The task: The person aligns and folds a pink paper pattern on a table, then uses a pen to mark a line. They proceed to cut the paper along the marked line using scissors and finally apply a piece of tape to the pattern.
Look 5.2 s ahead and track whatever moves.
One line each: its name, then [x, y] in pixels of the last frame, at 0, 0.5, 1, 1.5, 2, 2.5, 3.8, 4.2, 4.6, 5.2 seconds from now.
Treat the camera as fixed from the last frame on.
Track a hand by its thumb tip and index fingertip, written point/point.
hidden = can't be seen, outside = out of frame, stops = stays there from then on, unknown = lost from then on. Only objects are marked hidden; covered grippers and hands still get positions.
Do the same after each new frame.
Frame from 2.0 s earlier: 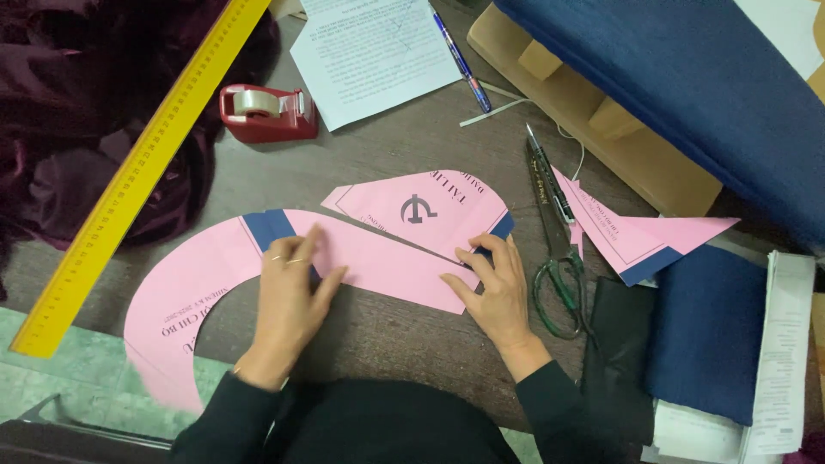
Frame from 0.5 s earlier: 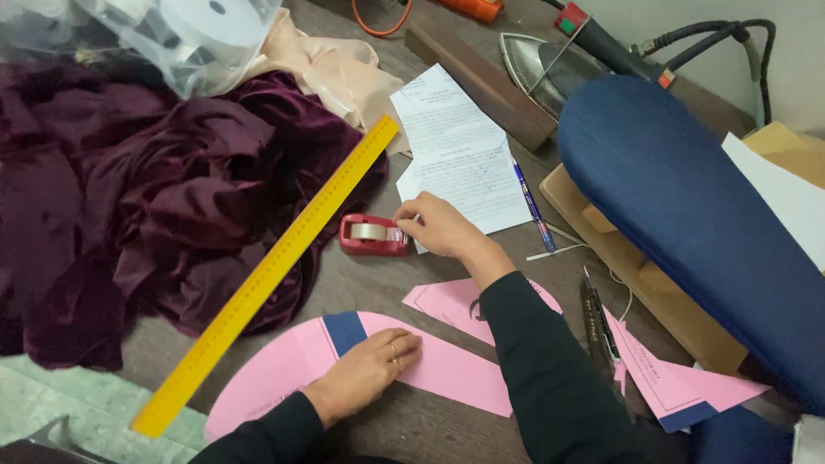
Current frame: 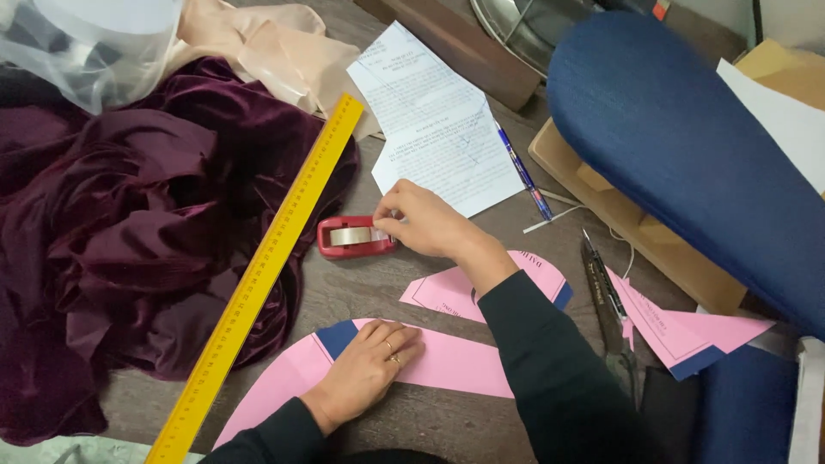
pink paper pattern piece with emblem: [467, 291] [491, 292] [491, 287] [492, 285] [486, 289] stops
left hand: [410, 361]/[422, 345] [401, 358]/[427, 333] [410, 341]/[437, 327] [427, 297]/[413, 278] [418, 299]/[417, 280] [418, 300]/[417, 280] stops
right hand: [377, 221]/[376, 225] [452, 350]/[458, 318] [460, 345]/[473, 314] stops

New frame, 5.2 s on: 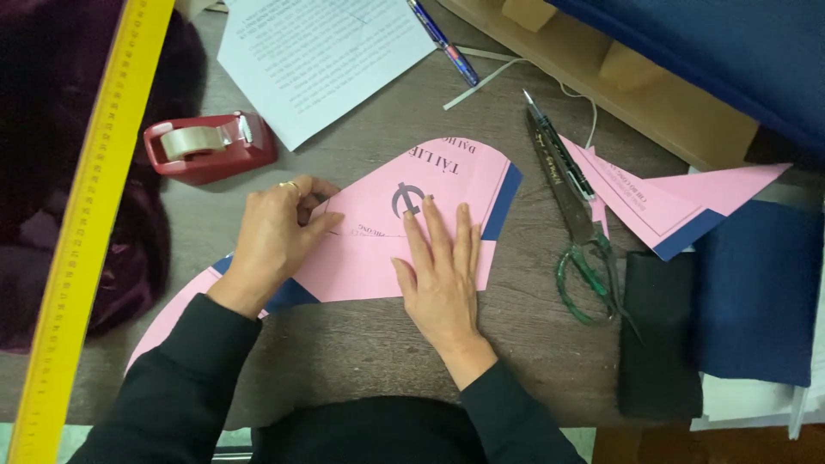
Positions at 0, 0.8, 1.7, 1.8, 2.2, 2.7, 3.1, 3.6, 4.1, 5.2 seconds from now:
strip of clear tape: hidden hidden hidden hidden hidden hidden [230, 140] [229, 141] [234, 139] [255, 139]
left hand: [336, 218]/[334, 196] [336, 216]/[333, 196] [376, 282]/[393, 243] [374, 283]/[392, 242] [377, 291]/[383, 246] [387, 295]/[395, 245] stops
right hand: [393, 257]/[406, 215] [394, 258]/[406, 216] [393, 259]/[406, 214] [394, 258]/[405, 214] [383, 228]/[384, 194] [225, 132]/[240, 132] [224, 144]/[240, 144] [230, 142]/[249, 134] [246, 136]/[260, 131] [267, 143]/[284, 140]

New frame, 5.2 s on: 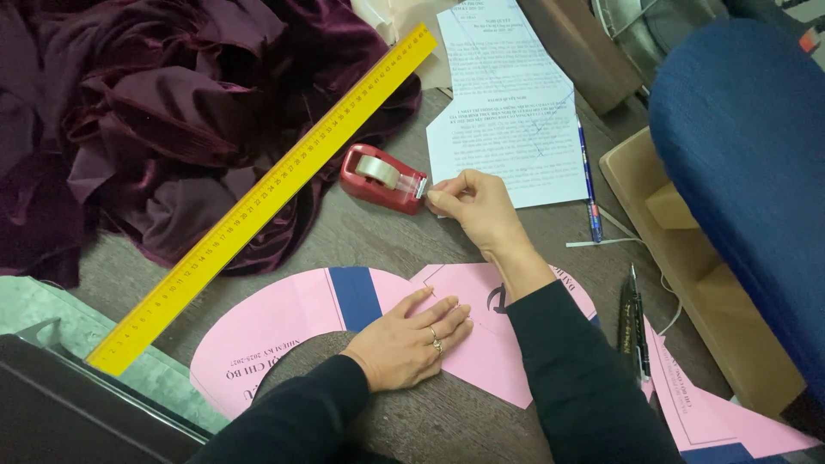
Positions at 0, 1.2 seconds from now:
strip of clear tape: [423, 191] [492, 338]
left hand: [446, 366]/[472, 324] [444, 349]/[475, 321]
right hand: [429, 197]/[445, 204] [493, 339]/[490, 327]

